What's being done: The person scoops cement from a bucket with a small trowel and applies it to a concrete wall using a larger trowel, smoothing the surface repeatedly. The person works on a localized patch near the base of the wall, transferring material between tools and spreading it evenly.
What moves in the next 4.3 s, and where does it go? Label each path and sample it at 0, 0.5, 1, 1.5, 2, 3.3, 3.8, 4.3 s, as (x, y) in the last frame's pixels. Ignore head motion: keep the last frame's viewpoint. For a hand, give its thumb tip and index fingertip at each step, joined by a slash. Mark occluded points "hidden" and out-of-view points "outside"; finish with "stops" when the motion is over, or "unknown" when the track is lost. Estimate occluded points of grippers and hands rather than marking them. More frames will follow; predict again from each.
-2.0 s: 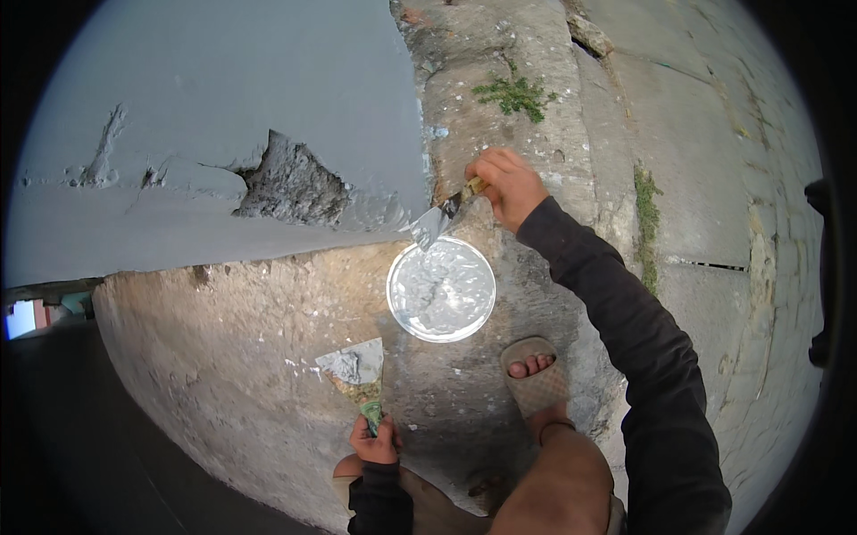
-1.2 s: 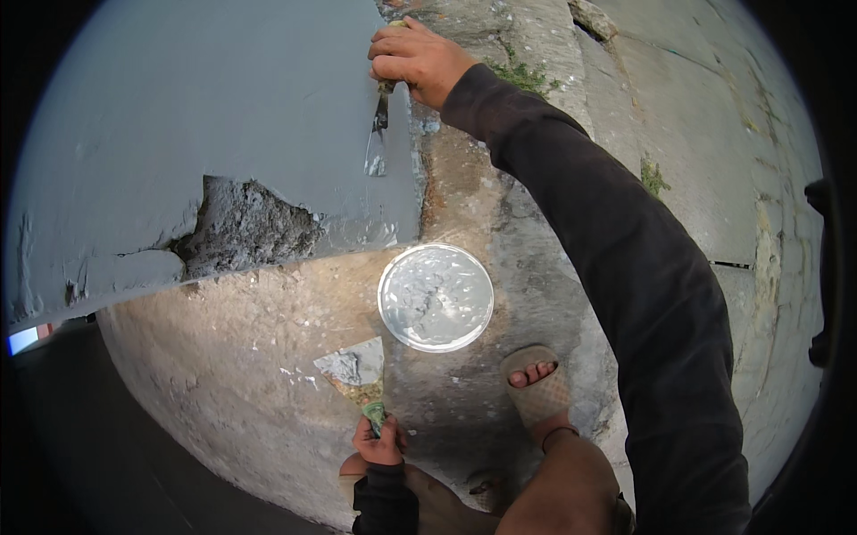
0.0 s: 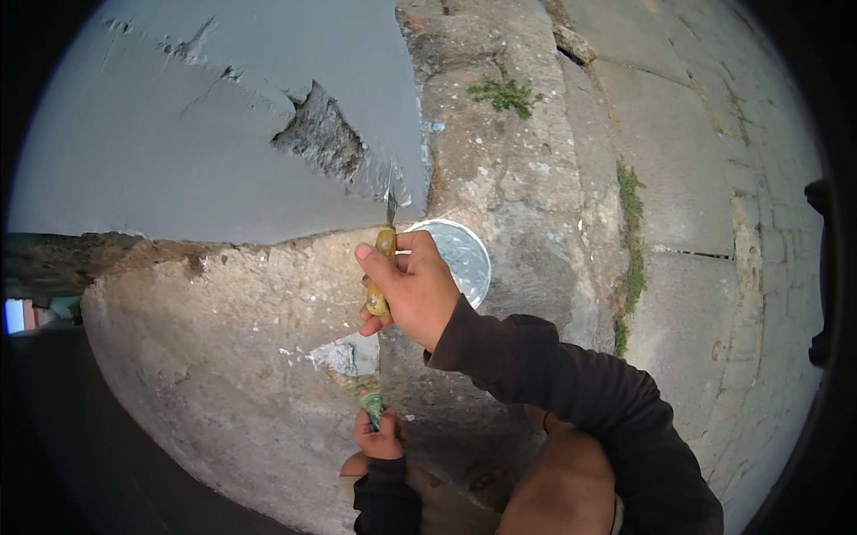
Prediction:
narrow putty knife with yellow handle: (388, 230) (391, 260) (441, 248) (475, 279) (484, 298) (508, 298) (510, 258) (477, 336)
wide scraper with green handle: (358, 376) (357, 383) (386, 372) (437, 361) (429, 377) (421, 365) (370, 351) (415, 382)
left hand: (387, 410)/(388, 413) (386, 419)/(386, 421) (409, 414)/(408, 416) (422, 430)/(428, 429) (410, 440)/(419, 440) (392, 427)/(394, 430) (362, 416)/(365, 420) (397, 436)/(396, 438)
right hand: (361, 250)/(384, 253) (375, 287)/(394, 283) (472, 278)/(444, 274) (504, 296)/(481, 270) (516, 302)/(493, 284) (544, 293)/(518, 276) (540, 279)/(523, 280) (473, 310)/(517, 322)

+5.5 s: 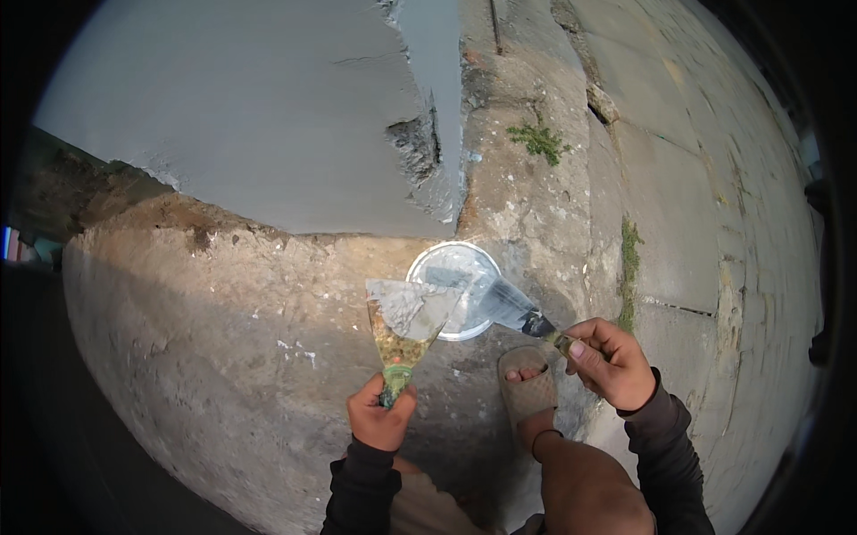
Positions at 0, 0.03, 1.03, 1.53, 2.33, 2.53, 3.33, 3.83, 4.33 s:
narrow putty knife with yellow handle: (541, 326) (542, 326) (532, 305) (526, 266) (486, 158) (472, 151) (532, 174) (497, 218) (470, 230)
wide scraper with green handle: (402, 338) (404, 339) (427, 338) (421, 320) (404, 361) (399, 361) (385, 344) (391, 360) (384, 362)
left hand: (406, 386)/(406, 379) (407, 385)/(408, 378) (415, 383)/(408, 378) (419, 363)/(417, 360) (407, 391)/(404, 398) (406, 394)/(407, 392) (403, 380)/(402, 387) (407, 396)/(406, 402) (399, 400)/(396, 406)
right hand: (576, 342)/(560, 341) (576, 344)/(561, 342) (565, 314)/(559, 300) (553, 285)/(542, 270) (499, 144)/(496, 132) (484, 126)/(483, 121) (570, 185)/(567, 166) (511, 258)/(509, 235) (475, 295)/(475, 242)

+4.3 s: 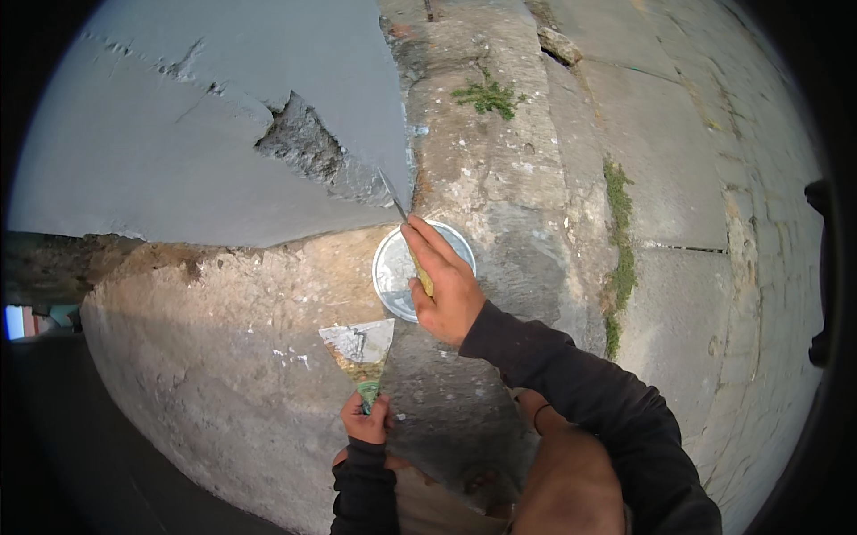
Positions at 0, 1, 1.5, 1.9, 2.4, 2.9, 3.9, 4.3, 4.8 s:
narrow putty knife with yellow handle: (403, 215) (425, 221) (431, 207) (418, 231) (402, 237) (394, 227) (389, 219) (365, 216) (371, 209)
right hand: (424, 281)/(408, 227) (436, 255)/(425, 211) (457, 237)/(433, 202) (434, 274)/(420, 231) (391, 295)/(395, 248) (361, 280)/(389, 228) (356, 294)/(380, 221) (344, 306)/(354, 231) (365, 296)/(367, 225)

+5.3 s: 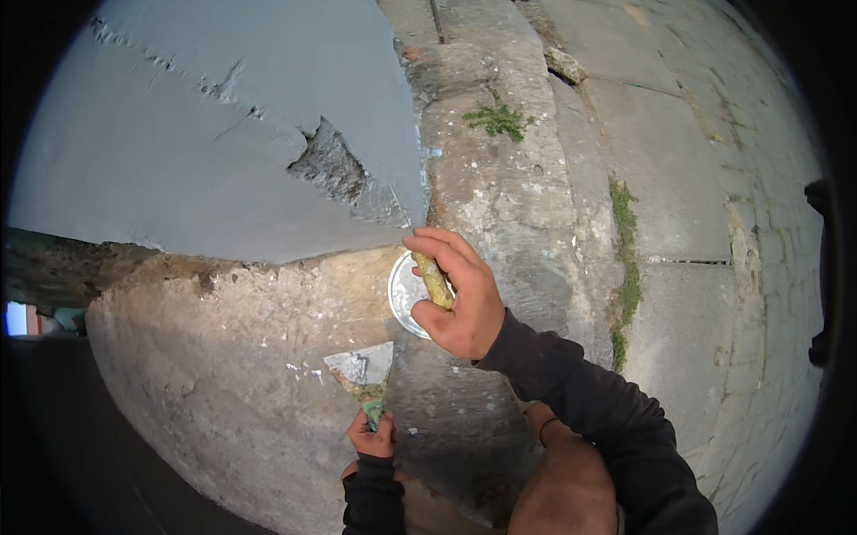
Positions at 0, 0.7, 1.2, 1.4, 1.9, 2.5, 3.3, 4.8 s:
narrow putty knife with yellow handle: (416, 247) (413, 248) (404, 206) (420, 198) (382, 165) (416, 220) (339, 212) (499, 286)
wide scraper with green handle: (366, 380) (372, 381) (366, 384) (366, 389) (361, 392) (382, 338) (379, 337) (403, 381)
left hand: (387, 414)/(387, 413) (390, 413)/(389, 412) (387, 418)/(385, 413) (387, 423)/(385, 427) (383, 429)/(383, 432) (403, 385)/(402, 388) (396, 385)/(396, 388) (393, 432)/(396, 428)
right hand: (432, 294)/(421, 242) (357, 318)/(401, 247) (391, 174)/(389, 173) (414, 135)/(418, 149) (393, 82)/(397, 111) (443, 231)/(422, 208) (357, 215)/(340, 195) (545, 269)/(518, 257)

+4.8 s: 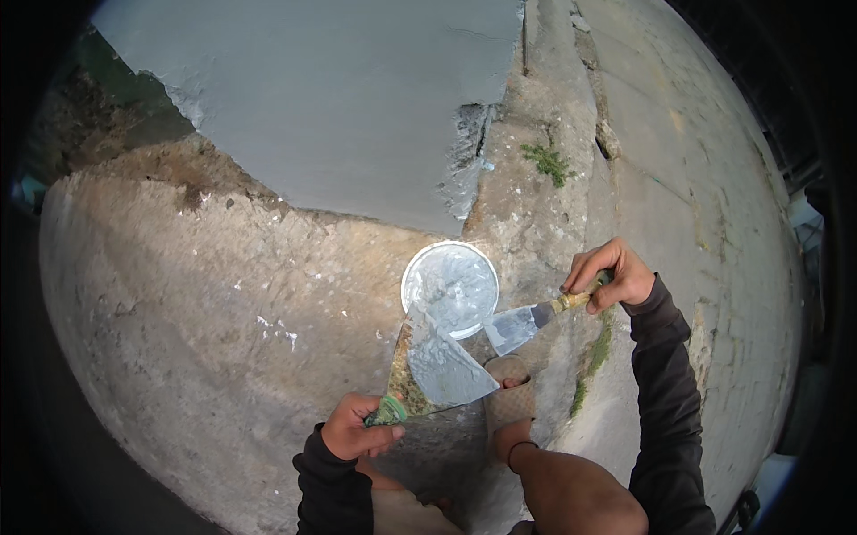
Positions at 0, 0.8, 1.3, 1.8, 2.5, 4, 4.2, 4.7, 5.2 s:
narrow putty knife with yellow handle: (549, 309) (537, 321) (495, 341) (513, 319) (480, 342) (508, 292) (503, 272) (549, 209) (527, 137)
wide scraper with green handle: (426, 379) (436, 335) (442, 318) (451, 311) (438, 318) (386, 304) (376, 310) (389, 331) (397, 323)
left hand: (402, 431)/(404, 427) (422, 386)/(417, 381) (442, 370)/(430, 361) (465, 361)/(456, 364) (468, 363)/(454, 360) (376, 350)/(366, 337) (393, 361)/(388, 364) (403, 377)/(399, 383) (405, 370)/(400, 375)
right hand: (592, 305)/(577, 289) (573, 335)/(560, 318) (526, 367)/(512, 354) (535, 352)/(526, 333) (510, 376)/(499, 360) (533, 320)/(526, 300) (528, 308)/(522, 284) (582, 227)/(566, 201) (564, 125)/(539, 119)

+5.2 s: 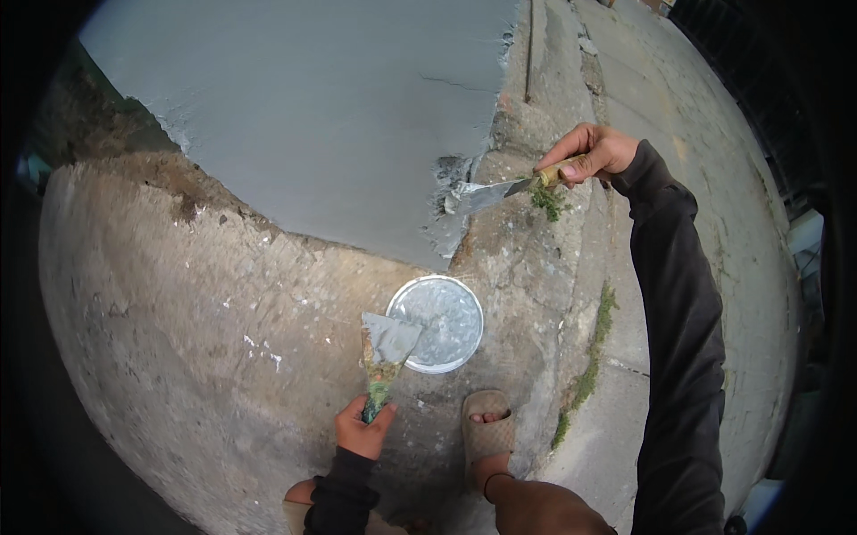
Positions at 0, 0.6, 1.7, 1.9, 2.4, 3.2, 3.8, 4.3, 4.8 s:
narrow putty knife with yellow handle: (522, 183) (501, 153) (507, 182) (506, 170) (540, 175) (491, 242) (486, 220) (486, 199) (485, 232)
wide scraper with green handle: (384, 360) (371, 359) (380, 360) (376, 356) (371, 359) (364, 362) (360, 365) (364, 364) (368, 362)
right hand: (561, 172)/(537, 164) (531, 130)/(523, 120) (548, 170)/(542, 160) (545, 161)/(540, 151) (582, 172)/(573, 166) (525, 266)/(515, 258) (516, 235)/(509, 222) (513, 209)/(509, 195) (527, 252)/(526, 237)

